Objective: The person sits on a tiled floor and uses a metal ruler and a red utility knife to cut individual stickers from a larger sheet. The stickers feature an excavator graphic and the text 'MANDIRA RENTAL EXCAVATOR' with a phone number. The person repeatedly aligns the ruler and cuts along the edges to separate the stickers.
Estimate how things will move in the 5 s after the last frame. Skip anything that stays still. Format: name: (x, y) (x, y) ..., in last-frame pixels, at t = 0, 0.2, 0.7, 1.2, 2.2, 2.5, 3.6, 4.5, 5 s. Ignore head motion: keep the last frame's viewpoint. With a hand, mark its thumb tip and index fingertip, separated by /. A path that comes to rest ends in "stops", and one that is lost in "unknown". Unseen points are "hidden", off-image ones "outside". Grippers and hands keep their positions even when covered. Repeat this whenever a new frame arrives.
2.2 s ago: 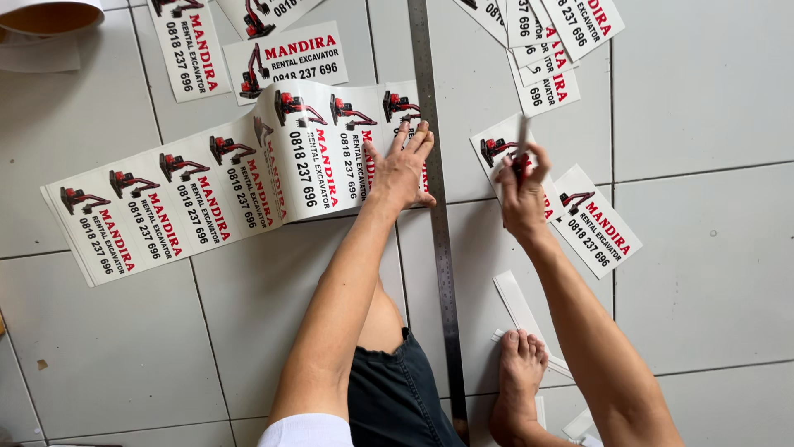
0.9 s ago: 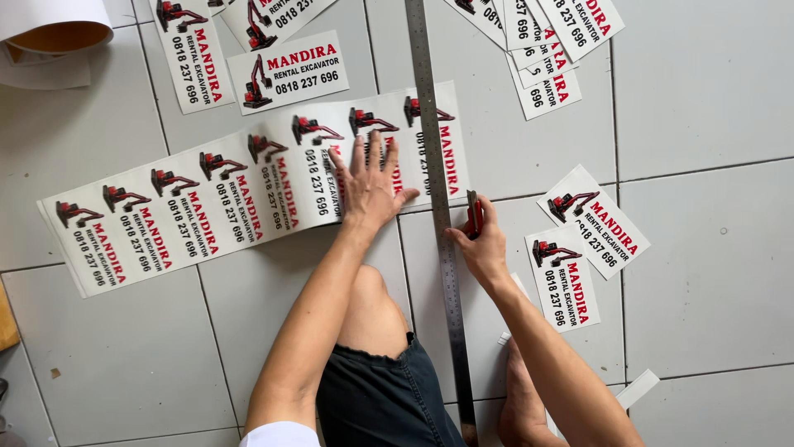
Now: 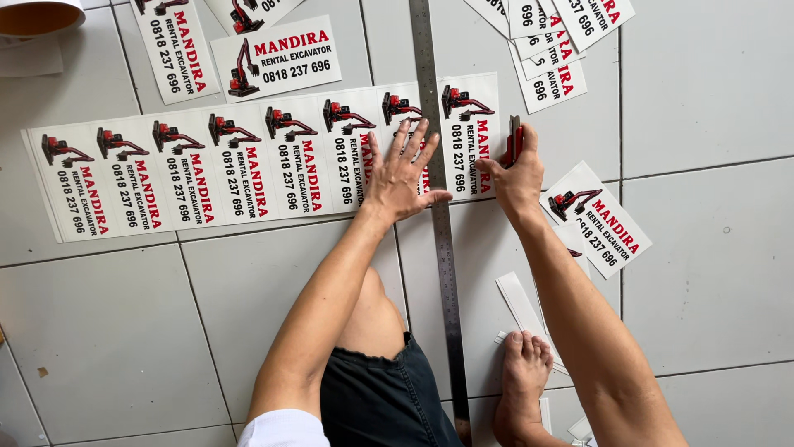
red utility knife: (514, 140) (515, 139) (513, 138) (512, 138) (512, 138) (523, 148) (469, 262) stops
left hand: (454, 194)/(437, 135) (448, 198)/(433, 137) (446, 192)/(435, 131) (445, 190)/(436, 129) (446, 188)/(433, 132) (446, 206)/(434, 131) (446, 207)/(433, 136) (444, 202)/(433, 133) (433, 175)/(432, 134)
right hand: (472, 158)/(519, 122) (475, 155)/(522, 120) (472, 156)/(517, 122) (474, 156)/(516, 122) (475, 155)/(518, 122) (483, 155)/(525, 135) (438, 269)/(461, 259) stops

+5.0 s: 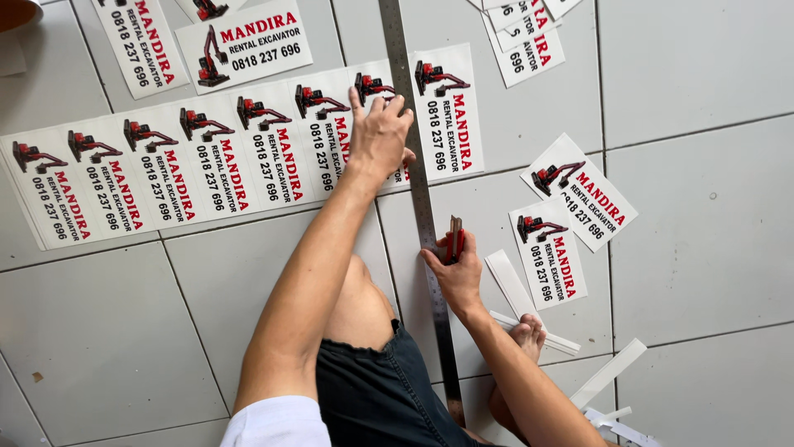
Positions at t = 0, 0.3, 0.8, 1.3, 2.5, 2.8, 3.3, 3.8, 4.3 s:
red utility knife: (454, 238) (460, 228) (432, 74) (409, 82) (466, 134) (474, 102) (623, 182) (493, 131) (485, 116)
long sheet of excavator stickers: (244, 149) (244, 149) (244, 149) (244, 149) (244, 149) (244, 149) (244, 149) (237, 148) (259, 142)
Mandira excavator sticker: hidden hidden hidden hidden (444, 109) (470, 122) (550, 174) (622, 220) (622, 220)
Mandira excavator sticker: (579, 192) (579, 192) (579, 192) (579, 192) (579, 192) (579, 192) (618, 226) stops
left hand: (413, 158)/(409, 115) (412, 155)/(403, 74) (415, 161)/(405, 79) (391, 138)/(403, 81) (416, 164)/(403, 80) (415, 160)/(403, 79) (411, 148)/(379, 88) (387, 147)/(361, 107) (397, 149)/(376, 105)
right hand: (423, 250)/(449, 236) (434, 237)/(457, 221) (422, 96)/(433, 53) (413, 117)/(410, 71) (444, 150)/(473, 117) (453, 123)/(470, 89) (608, 202)/(629, 172) (471, 151)/(484, 137) (454, 144)/(483, 130)

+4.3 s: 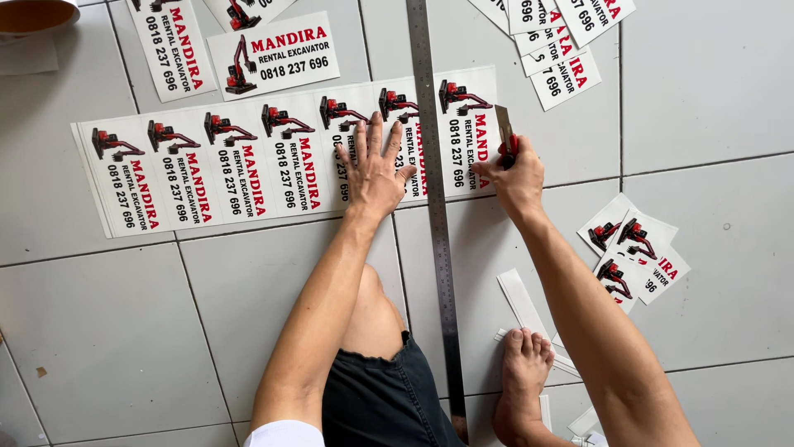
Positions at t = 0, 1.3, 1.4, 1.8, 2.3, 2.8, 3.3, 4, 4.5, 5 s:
red utility knife: (506, 138) (508, 138) (508, 137) (509, 136) (506, 136) (504, 140) (450, 99) (432, 130) (449, 244) (476, 116)
long sheet of excavator stickers: (288, 154) (303, 153) (304, 151) (306, 150) (291, 148) stops
left hand: (417, 165)/(399, 122) (418, 165)/(400, 122) (417, 165)/(401, 122) (418, 165)/(400, 121) (418, 166)/(400, 123) (435, 183)/(423, 96) (432, 181)/(424, 98) (413, 153)/(425, 98) (437, 185)/(424, 95) (434, 183)/(423, 96)
right hand: (473, 163)/(503, 152) (472, 163)/(503, 153) (472, 162)/(503, 153) (474, 164)/(504, 152) (472, 161)/(502, 152) (475, 167)/(505, 155) (451, 125)/(459, 83) (423, 159)/(447, 107) (446, 261)/(456, 227) (466, 140)/(482, 103)

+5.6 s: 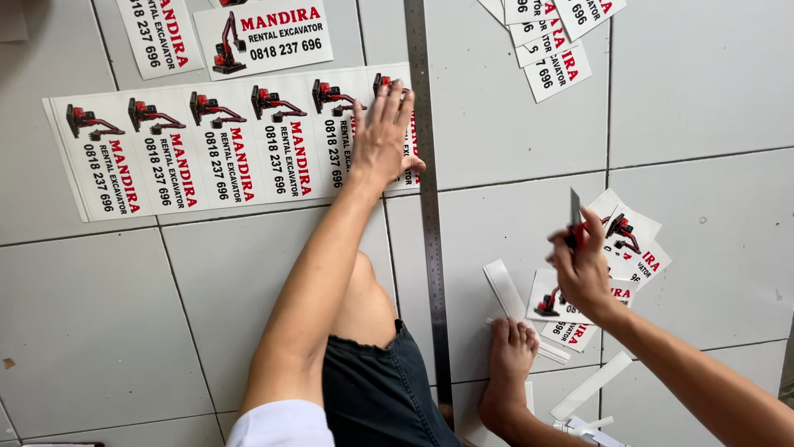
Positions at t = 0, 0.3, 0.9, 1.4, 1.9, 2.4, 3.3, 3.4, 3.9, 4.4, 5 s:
red utility knife: (576, 226) (512, 163) (503, 118) (500, 118) (501, 119) (500, 119) (500, 120) (501, 120) (444, 80) (427, 93) (438, 217)
long sheet of excavator stickers: (238, 143) (239, 141) (311, 136) stops
left hand: (425, 169)/(412, 91) (357, 160)/(330, 119) (408, 169)/(392, 118) (406, 167)/(387, 115) (406, 166)/(389, 113) (404, 167)/(388, 115) (420, 168)/(422, 93) (421, 177)/(418, 99) (423, 177)/(419, 91) stops
right hand: (561, 242)/(580, 212) (502, 176)/(505, 148) (470, 144)/(499, 123) (466, 144)/(496, 119) (466, 144)/(496, 119) (466, 146)/(496, 120) (467, 145)/(497, 119) (468, 144)/(498, 117) (440, 106)/(449, 65) (426, 115)/(433, 75) (437, 235)/(440, 202)

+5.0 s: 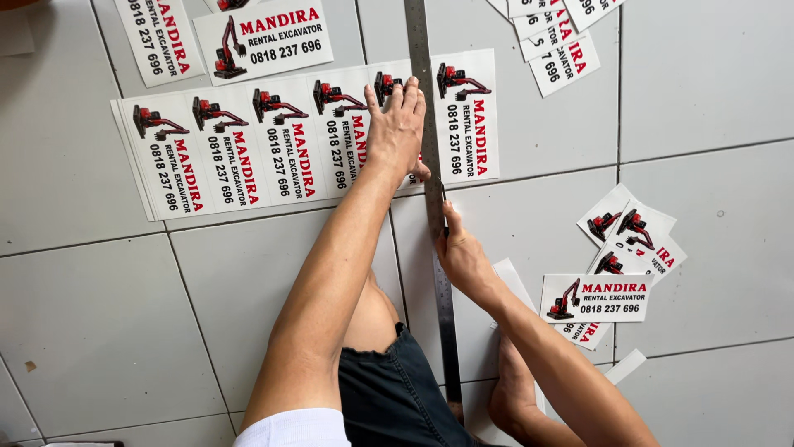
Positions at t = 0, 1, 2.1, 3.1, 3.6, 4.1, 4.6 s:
red utility knife: (443, 217) (571, 209) (518, 118) stops
long sheet of excavator stickers: (273, 140) (273, 140) (338, 135) stops
Mandira excavator sticker: (466, 115) (566, 217) (591, 228) stops
left hand: (428, 180)/(421, 88) (430, 182)/(421, 90) (415, 167)/(393, 118) stops
right hand: (442, 235)/(445, 202) (559, 225)/(576, 199) (478, 143)/(511, 116) stops

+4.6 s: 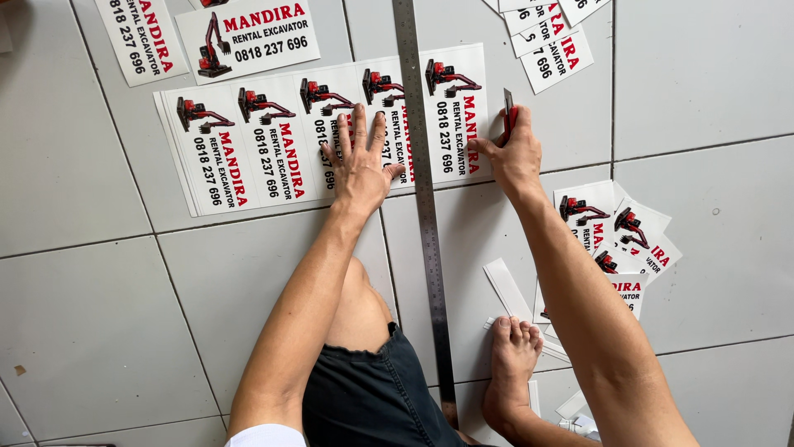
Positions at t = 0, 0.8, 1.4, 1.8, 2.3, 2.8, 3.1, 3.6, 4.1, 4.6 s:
red utility knife: (509, 118) (507, 118) (453, 74) (424, 79) (432, 173) (473, 190) (466, 109) (588, 195) (496, 136) (499, 119)
long sheet of excavator stickers: (324, 130) (290, 138) (290, 138) (290, 138) (290, 138) (290, 138) (290, 138) (290, 138) (306, 136) (352, 122)
Mandira excavator sticker: hidden hidden hidden hidden (457, 113) (457, 113) (466, 111) (589, 303) stops
left hand: (406, 166)/(382, 115) (418, 164)/(401, 94) (418, 179)/(412, 97) (418, 176)/(412, 90) (421, 179)/(413, 91) (421, 181)/(412, 90) (419, 179)/(411, 90) (422, 177)/(409, 91) (360, 166)/(339, 121) (404, 158)/(387, 109)
right hand: (468, 140)/(503, 116) (468, 140)/(503, 116) (439, 100)/(455, 62) (418, 99)/(426, 70) (433, 198)/(436, 168) (461, 208)/(479, 185) (458, 128)/(469, 97) (576, 210)/(598, 176) (463, 143)/(483, 128) (462, 150)/(484, 123)

